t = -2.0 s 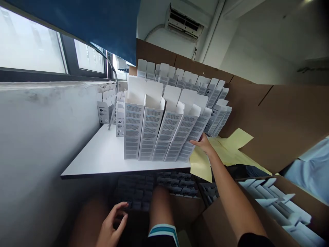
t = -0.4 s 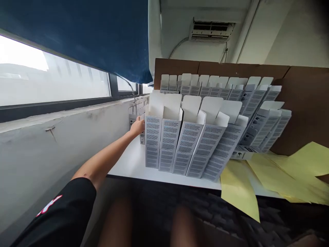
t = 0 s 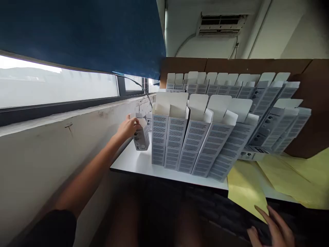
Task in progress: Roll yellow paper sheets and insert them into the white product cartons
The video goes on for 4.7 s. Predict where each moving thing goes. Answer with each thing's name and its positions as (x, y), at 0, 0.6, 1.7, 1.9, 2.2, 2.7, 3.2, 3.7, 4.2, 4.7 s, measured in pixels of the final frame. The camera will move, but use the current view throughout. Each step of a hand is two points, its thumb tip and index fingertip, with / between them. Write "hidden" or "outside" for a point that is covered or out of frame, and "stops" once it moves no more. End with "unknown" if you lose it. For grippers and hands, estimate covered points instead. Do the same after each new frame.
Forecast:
small white SilverCrest carton: (141, 133) (139, 149) stops
yellow paper sheet: (247, 189) (254, 187) outside (188, 242) (160, 228) outside outside outside outside (254, 229)
left hand: (139, 126)/(138, 124) (138, 142)/(138, 134) outside (177, 243)/(178, 235) (149, 235)/(146, 216) outside/(156, 242) outside outside outside (146, 225)/(147, 231)
right hand: (251, 221)/(254, 206) (265, 217)/(257, 205) outside outside outside/(171, 240) outside/(154, 243) outside outside outside outside

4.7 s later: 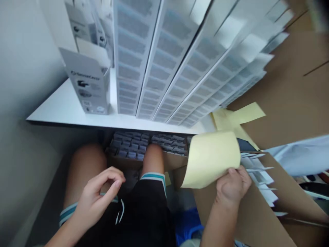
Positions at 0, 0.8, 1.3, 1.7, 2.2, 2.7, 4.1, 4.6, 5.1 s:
small white SilverCrest carton: (88, 82) (88, 82) (88, 82) (88, 82) (88, 82) (88, 82) (89, 85) (82, 78) (86, 136)
yellow paper sheet: (212, 158) (207, 137) (205, 130) stops
left hand: (119, 180)/(121, 185) (127, 179)/(124, 189) (128, 180)/(125, 188) (130, 181)/(126, 189) (133, 178)/(131, 185) (131, 180)/(132, 184) (110, 113)/(59, 85) (102, 104)/(64, 81) (92, 155)/(58, 133)

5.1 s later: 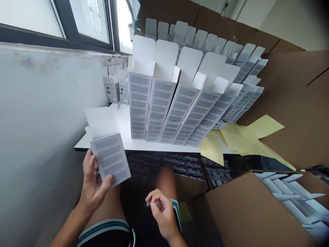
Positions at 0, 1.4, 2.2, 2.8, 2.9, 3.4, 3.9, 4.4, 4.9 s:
small white SilverCrest carton: (109, 156) (122, 170) (121, 169) (122, 168) (122, 168) (121, 170) (123, 173) (128, 173) (130, 176)
left hand: (111, 172)/(94, 155) (132, 201)/(121, 184) (131, 198)/(120, 182) (133, 200)/(121, 181) (133, 201)/(121, 182) (130, 203)/(121, 184) (132, 204)/(122, 187) (135, 204)/(125, 191) (134, 203)/(128, 192)
right hand: (151, 203)/(151, 210) (134, 204)/(131, 208) (129, 204)/(127, 207) (133, 210)/(133, 217) (134, 206)/(132, 212) (127, 199)/(123, 200) (130, 201)/(125, 202) (124, 216)/(140, 167) (125, 207)/(136, 170)

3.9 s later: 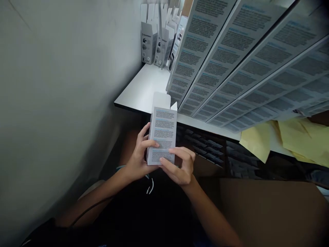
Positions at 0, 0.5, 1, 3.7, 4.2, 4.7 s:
small white SilverCrest carton: (162, 135) (166, 137) (167, 140) hidden hidden hidden
tall stack of white cartons: (193, 47) (193, 47) (193, 47) (193, 47) (193, 47) (188, 56)
left hand: (165, 164)/(159, 148) (167, 165)/(161, 152) (166, 164)/(163, 153) unknown
right hand: (162, 160)/(160, 160) (157, 171)/(174, 135) (158, 164)/(170, 136) (246, 127)/(248, 124) (275, 131)/(282, 123) (232, 150)/(232, 145)

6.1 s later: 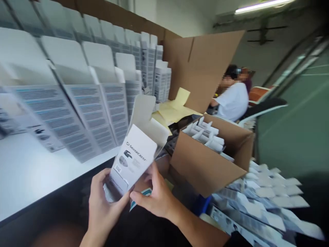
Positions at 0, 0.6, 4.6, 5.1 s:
tall stack of white cartons: (131, 158) (261, 127) hidden hidden
left hand: (130, 186)/(112, 170) (201, 164)/(195, 141) (131, 193)/(131, 186) (67, 146)/(30, 134)
right hand: (131, 198)/(141, 160) (221, 147)/(230, 136) unknown

